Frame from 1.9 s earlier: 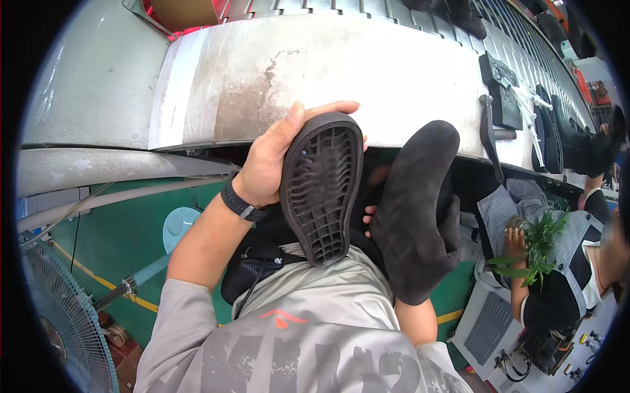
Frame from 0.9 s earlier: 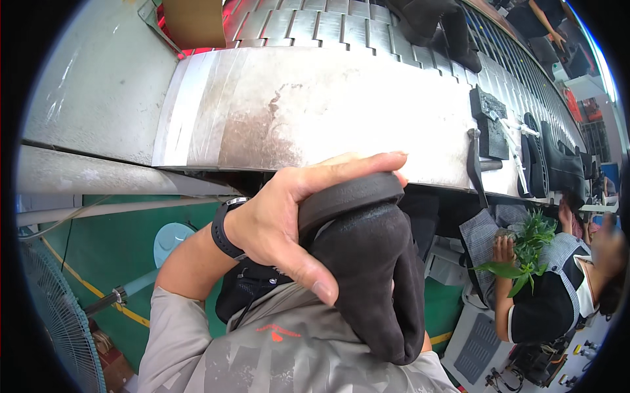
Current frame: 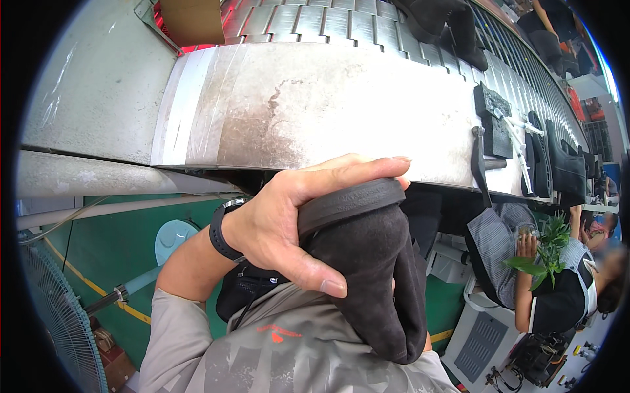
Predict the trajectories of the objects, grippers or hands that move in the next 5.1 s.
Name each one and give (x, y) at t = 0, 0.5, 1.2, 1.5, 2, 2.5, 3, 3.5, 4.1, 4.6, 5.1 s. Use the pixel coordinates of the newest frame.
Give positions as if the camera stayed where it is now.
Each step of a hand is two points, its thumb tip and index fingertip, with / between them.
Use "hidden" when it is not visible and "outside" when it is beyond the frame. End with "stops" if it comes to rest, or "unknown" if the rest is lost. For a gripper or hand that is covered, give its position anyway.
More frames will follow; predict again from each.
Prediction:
black suede boot: (376, 275) (373, 272) (367, 257) (368, 259) (390, 247) (385, 249) (385, 249) (404, 255) (397, 48) (407, 60) (413, 40)
black rubber boot sole: (340, 206) (344, 193) (340, 184) (333, 196) (349, 188) (347, 193) (346, 207) (364, 176) (439, 53) (454, 57) (465, 46)
left hand: (331, 301)/(396, 163) (371, 258)/(395, 147) (379, 217)/(382, 134) (372, 206)/(392, 133) (356, 209)/(370, 131) (353, 206)/(370, 150) (349, 210)/(368, 160) (387, 234)/(375, 116) (415, 107)/(396, 7) (402, 94)/(388, 16) unknown
right hand: (384, 229)/(342, 245) (365, 234)/(331, 247) (365, 233)/(337, 240) (339, 256)/(324, 254) (376, 253)/(344, 271) (383, 239)/(344, 252) (388, 231)/(344, 241) (397, 222)/(356, 221) (366, 118)/(404, 96) (457, 22)/outside (466, 12)/outside

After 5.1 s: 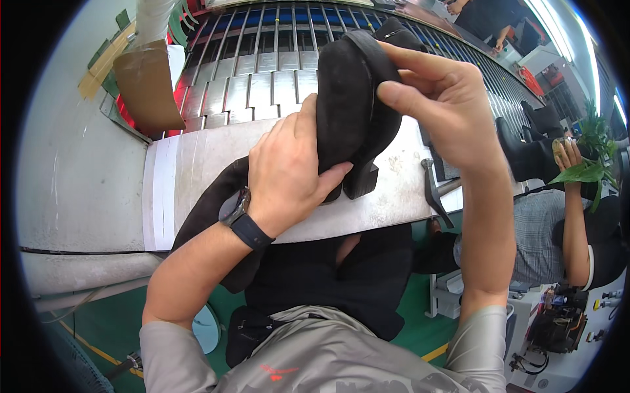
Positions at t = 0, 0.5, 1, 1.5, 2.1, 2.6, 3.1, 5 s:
black suede boot: (338, 128) (329, 131) (308, 129) (305, 156) (295, 176) (318, 142) (300, 199) (316, 155)
black rubber boot sole: (384, 118) (366, 119) (342, 116) (337, 122) (326, 92) (352, 120) (352, 150) (372, 165)
right hand: (380, 85)/(369, 45) (353, 83)/(353, 47) (321, 89)/(334, 35) (325, 105)/(320, 67) (323, 111)/(332, 97) outside/(313, 18) (317, 28)/(316, 63) (394, 107)/(349, 109)

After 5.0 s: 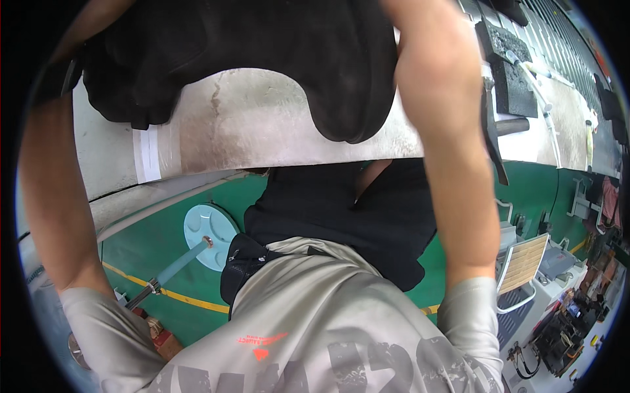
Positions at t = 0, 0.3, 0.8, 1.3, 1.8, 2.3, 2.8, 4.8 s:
black suede boot: (266, 39) (252, 36) (251, 35) (226, 42) (235, 35) (243, 30) outside (201, 152)
black rubber boot sole: (382, 54) (383, 23) (362, 25) (372, 8) outside outside outside (378, 137)
left hand: outside outside outside (318, 17)/outside outside (263, 16)/outside unknown
right hand: outside (335, 30)/(343, 30) (304, 74)/(355, 2) unknown

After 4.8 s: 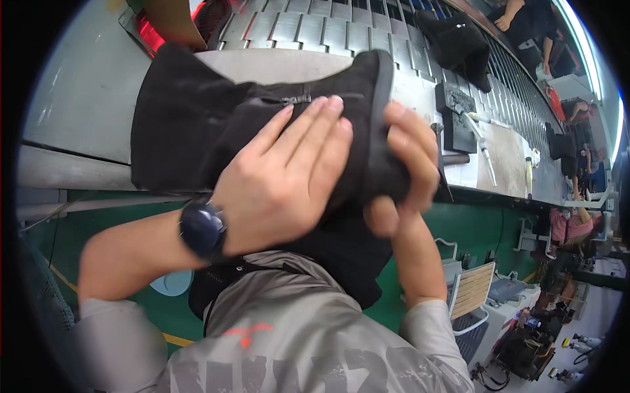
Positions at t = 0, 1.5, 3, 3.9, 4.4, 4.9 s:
black suede boot: (261, 123) (260, 132) (279, 127) (285, 114) (287, 106) (278, 123)
black rubber boot sole: (381, 133) (374, 122) (386, 118) (382, 113) (380, 108) (365, 126)
left hand: (311, 169)/(333, 121) (357, 146)/(336, 80) (388, 141)/(352, 80) (383, 130)/(352, 81) (381, 128)/(355, 80) (316, 189)/(316, 139)
right hand: (370, 185)/(393, 125) (382, 105)/(387, 133) (400, 75)/(410, 108) (408, 17)/(361, 40) (371, 33)/(357, 48) (374, 29)/(354, 47)

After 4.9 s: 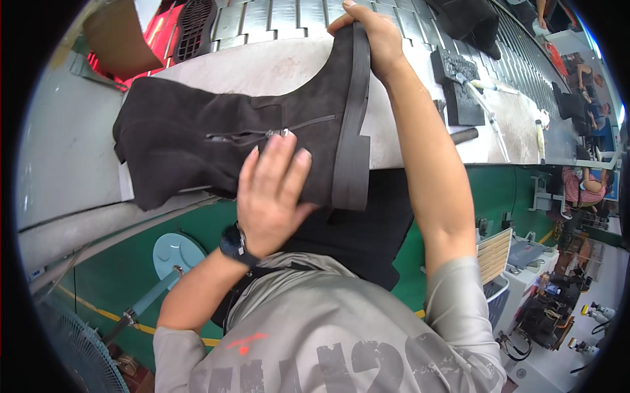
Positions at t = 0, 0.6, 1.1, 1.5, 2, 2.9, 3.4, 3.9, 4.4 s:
black suede boot: (256, 133) (301, 137) (312, 158) (320, 167) (324, 144) (321, 152) (314, 149) (294, 132) (286, 129)
black rubber boot sole: (354, 118) (377, 136) (390, 144) (391, 153) (394, 140) (400, 149) (400, 144) (395, 136) (390, 147)
left hand: (312, 194)/(299, 144) (323, 63)/(296, 73) (330, 69)/(302, 80) (332, 70)/(305, 84) (329, 63)/(299, 82) (359, 215)/(363, 129) (359, 210)/(360, 124) (358, 230)/(368, 120) (353, 206)/(341, 123)
right hand: (346, 2)/(328, 26) (396, 148)/(383, 174) (383, 12)/(325, 45) (318, 35)/(331, 61) (399, 133)/(404, 175) (396, 191)/(375, 194) (382, 180)/(406, 194) (406, 150)/(385, 129) (365, 127)/(384, 146)

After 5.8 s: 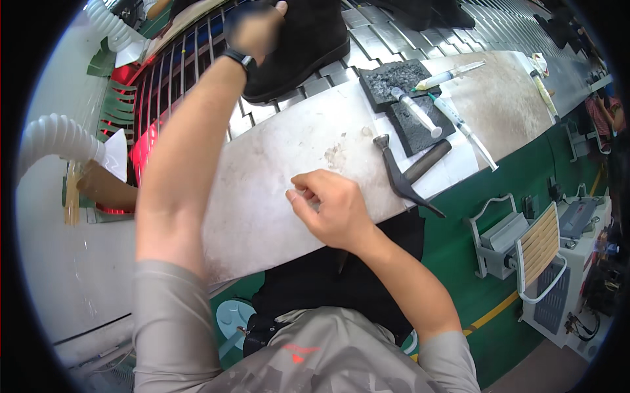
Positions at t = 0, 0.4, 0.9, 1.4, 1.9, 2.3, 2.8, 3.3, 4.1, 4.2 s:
black suede boot: (300, 44) (313, 36) stops
black rubber boot sole: (303, 77) (316, 73) stops
black rubber boot sole: hidden hidden hidden hidden hidden (172, 141) (184, 227) (289, 283) (230, 217) (248, 207)
left hand: (278, 0)/(285, 0) (255, 109)/(247, 100) (180, 233)/(164, 220) (138, 170)/(133, 166) (143, 146)/(145, 140) (156, 150)/(173, 149) (186, 250)/(137, 192) (257, 381)/(256, 327) (170, 122)/(206, 140) (196, 132)/(209, 143)
right hand: (294, 190)/(298, 180) (304, 190)/(308, 182) (314, 184)/(314, 175) (310, 184)/(310, 182) (302, 180)/(306, 180) (304, 171)/(308, 169) (186, 237)/(166, 198) (298, 371)/(275, 298) (272, 142)/(274, 146) (298, 147)/(305, 146)

